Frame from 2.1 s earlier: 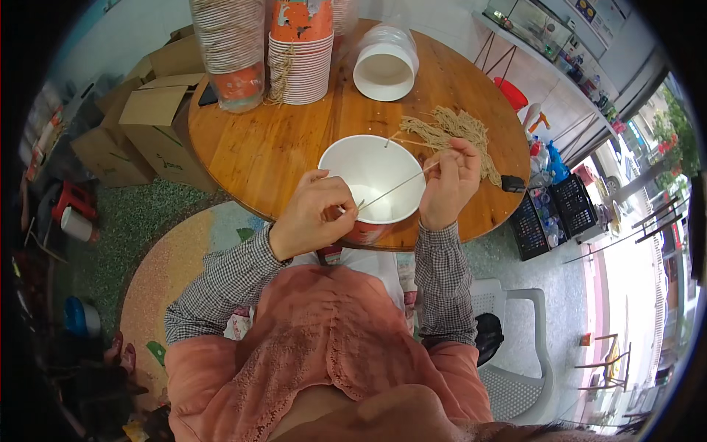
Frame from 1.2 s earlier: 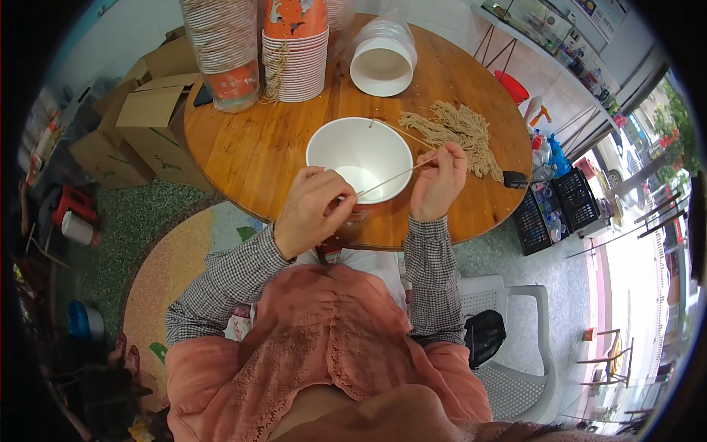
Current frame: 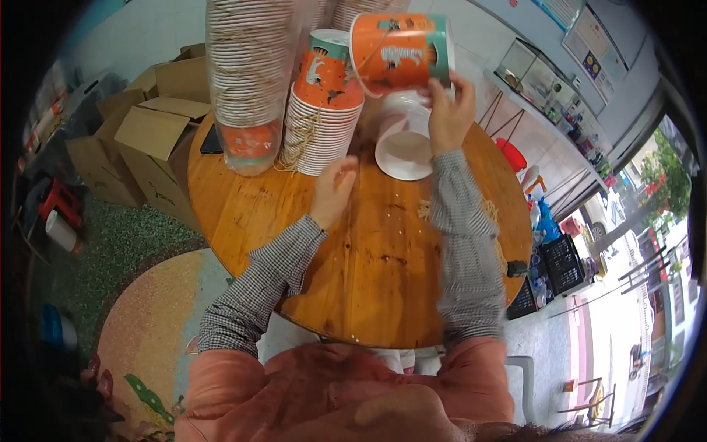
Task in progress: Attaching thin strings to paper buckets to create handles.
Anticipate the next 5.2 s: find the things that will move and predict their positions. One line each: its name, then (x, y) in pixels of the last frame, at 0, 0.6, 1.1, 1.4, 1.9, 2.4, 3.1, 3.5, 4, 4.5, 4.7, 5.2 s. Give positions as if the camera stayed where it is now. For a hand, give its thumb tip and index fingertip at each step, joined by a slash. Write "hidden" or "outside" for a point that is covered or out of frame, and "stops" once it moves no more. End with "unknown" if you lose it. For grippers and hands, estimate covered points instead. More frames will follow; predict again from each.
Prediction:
orange printed paper bucket: (400, 54) (336, 63) (335, 81) stops
thin tan string: hidden hidden hidden hidden hidden (471, 201) (381, 218) (382, 222) (412, 189) (422, 176) (422, 176) (424, 187)
left hand: (355, 172)/(354, 161) (361, 213)/(359, 209) (356, 210)/(355, 206) (357, 208)/(356, 204) (351, 209)/(350, 206) (353, 210)/(353, 207) (372, 201)/(371, 233) (377, 218)/(374, 223) (391, 180)/(388, 170) (377, 151)/(370, 149) (377, 153)/(370, 152) (373, 170)/(370, 167)
right hand: (433, 82)/(446, 76) (364, 47)/(369, 38) (396, 86)/(400, 70) (447, 201)/(452, 202) (455, 214)/(453, 220) (477, 198)/(474, 201) (392, 221)/(392, 220) (391, 225)/(394, 221) (421, 192)/(418, 192) (429, 177)/(425, 179) (429, 177)/(424, 179) (433, 188)/(429, 191)

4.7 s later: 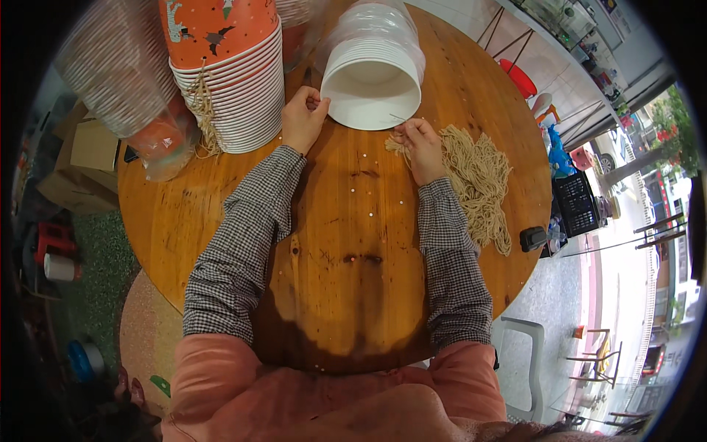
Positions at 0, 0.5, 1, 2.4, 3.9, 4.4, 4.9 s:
orange printed paper bucket: (371, 94) (372, 104) (324, 204) (284, 326) (270, 328) (273, 304) (282, 294)
thin tan string: (401, 120) (402, 141) (405, 233) (401, 303) (397, 305) (363, 318) (320, 364)
left hand: (330, 99)/(320, 98) (321, 129)/(316, 126) (299, 267)/(283, 252) (297, 346)/(308, 330) (312, 346)/(317, 324) (290, 338)/(293, 328) (292, 321)/(291, 312)
right hand: (411, 122)/(405, 124) (415, 142)/(410, 147) (418, 243)/(409, 236) (352, 327)/(346, 320) (325, 320)/(324, 317) (375, 307)/(380, 302) (312, 326)/(316, 317)

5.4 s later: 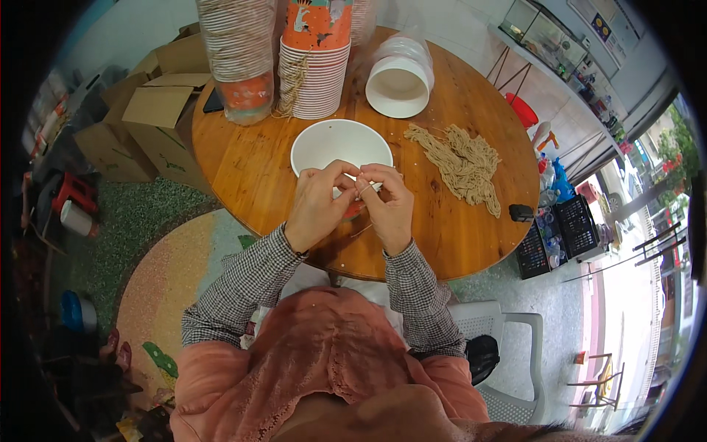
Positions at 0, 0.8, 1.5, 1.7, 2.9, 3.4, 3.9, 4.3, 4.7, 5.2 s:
orange printed paper bucket: (342, 161) (363, 170) (376, 176) (376, 175) (385, 180) (385, 180) (386, 179) (385, 179) (367, 167) (374, 170)
thin tan string: (356, 232) (378, 228) (386, 230) (386, 229) (394, 199) (391, 205) (391, 209) (389, 210) (383, 201) (386, 204)
left hand: (357, 188)/(357, 174) (370, 190)/(369, 191) (384, 203)/(381, 207) (383, 204)/(379, 208) (393, 209)/(396, 196) (390, 204)/(392, 189) (387, 203)/(385, 200) (385, 199)/(384, 198) (379, 194)/(382, 203) (384, 205)/(385, 201)
right hand: (363, 183)/(365, 177) (384, 198)/(384, 187) (396, 210)/(400, 200) (399, 204)/(400, 202) (401, 206)/(402, 201) (398, 209)/(396, 205) (398, 208)/(399, 206) (396, 206)/(397, 201) (387, 206)/(390, 196) (394, 203)/(395, 197)

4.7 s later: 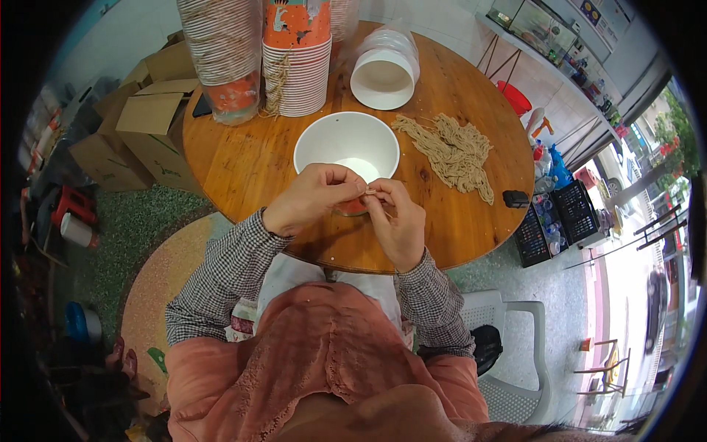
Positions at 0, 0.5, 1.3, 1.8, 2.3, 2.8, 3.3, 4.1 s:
orange printed paper bucket: (347, 158) (355, 161) (357, 162) (357, 162) (356, 162) (358, 161) (356, 161) (359, 181)
thin tan string: (367, 191) (371, 194) (369, 195) (370, 203) (369, 212) (376, 210) (377, 199) (372, 195)
left hand: (361, 184)/(366, 193) (368, 196)/(370, 192) (363, 188)/(362, 184) (360, 190)/(359, 186) (357, 187)/(355, 186) (362, 194)/(362, 189) (370, 210)/(375, 202) (299, 190)/(314, 170)
right hand: (371, 196)/(374, 186) (378, 193)/(379, 187) (378, 195)/(375, 191) (376, 194)/(375, 192) (378, 195)/(377, 194) (388, 191)/(385, 196) (377, 205)/(379, 191) (436, 231)/(435, 204)

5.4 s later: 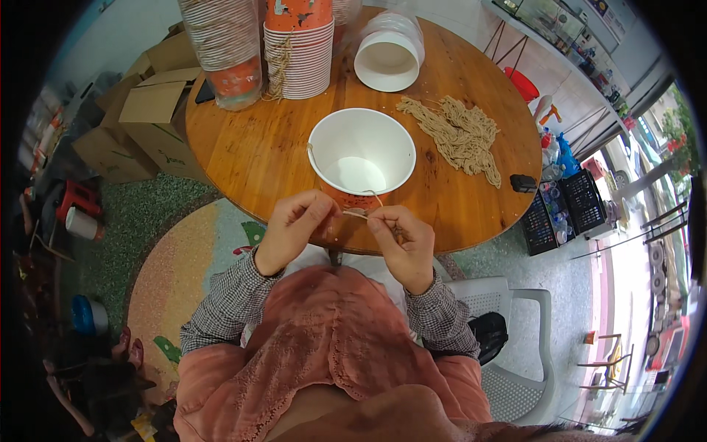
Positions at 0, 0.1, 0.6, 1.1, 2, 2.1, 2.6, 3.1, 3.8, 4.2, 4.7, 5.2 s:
orange printed paper bucket: (361, 158) (361, 158) (361, 158) (361, 158) (346, 153) (346, 152) (342, 153) (343, 154) (342, 156) (343, 157) (341, 164) (337, 165)
thin tan string: (356, 214) (355, 214) (368, 219) (380, 193) (374, 139) (377, 139) (375, 144) (377, 148) (376, 148) (368, 156) (334, 141) (331, 139)
left hand: (330, 202)/(338, 215) (329, 200)/(339, 216) (354, 216)/(350, 211) (370, 202)/(369, 190) (377, 191)/(379, 175) (373, 187)/(376, 176) (359, 190)/(369, 176) (356, 193)/(367, 186) (358, 194)/(361, 191) (361, 193)/(357, 190) (345, 170)/(346, 164) (361, 189)/(356, 172)
right hand: (371, 223)/(371, 218) (373, 222)/(372, 219) (372, 229)/(371, 215) (400, 183)/(401, 175) (401, 187)/(398, 183) (394, 190)/(391, 187) (379, 193)/(377, 191) (377, 193)/(377, 190) (370, 195)/(371, 192) (394, 172)/(398, 165) (357, 183)/(359, 176) (361, 172)/(368, 170)

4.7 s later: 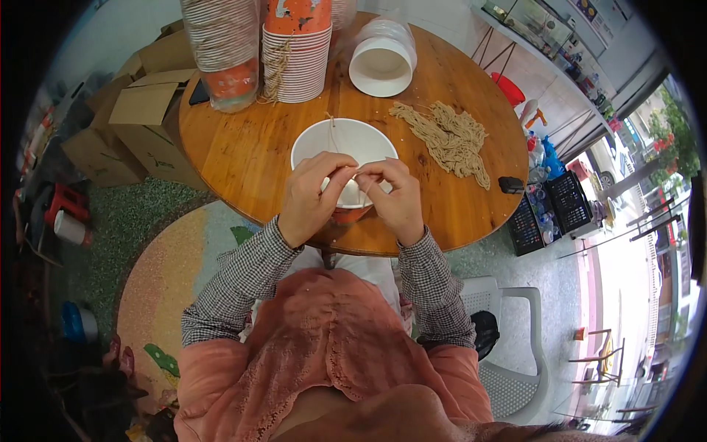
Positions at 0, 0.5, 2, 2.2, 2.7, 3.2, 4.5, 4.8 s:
orange printed paper bucket: (344, 166) (341, 167) (346, 170) (343, 170) (348, 170) (351, 173) (332, 185) (336, 186)
thin tan string: (336, 144) (334, 141) (349, 145) (348, 148) (347, 161) (356, 155) (371, 200) (374, 205)
left hand: (348, 172)/(348, 166) (363, 190)/(358, 174) (349, 166)/(338, 168) (356, 174)/(350, 179) (333, 131)/(342, 133) (341, 144)/(348, 148) (368, 185)/(374, 203) (375, 186)/(379, 205)
right hand: (357, 185)/(359, 178) (362, 174)/(368, 172) (354, 187)/(356, 186) (352, 188)/(355, 187) (351, 193)/(354, 195) (364, 185)/(365, 179) (392, 210)/(393, 184) (386, 207)/(386, 192)

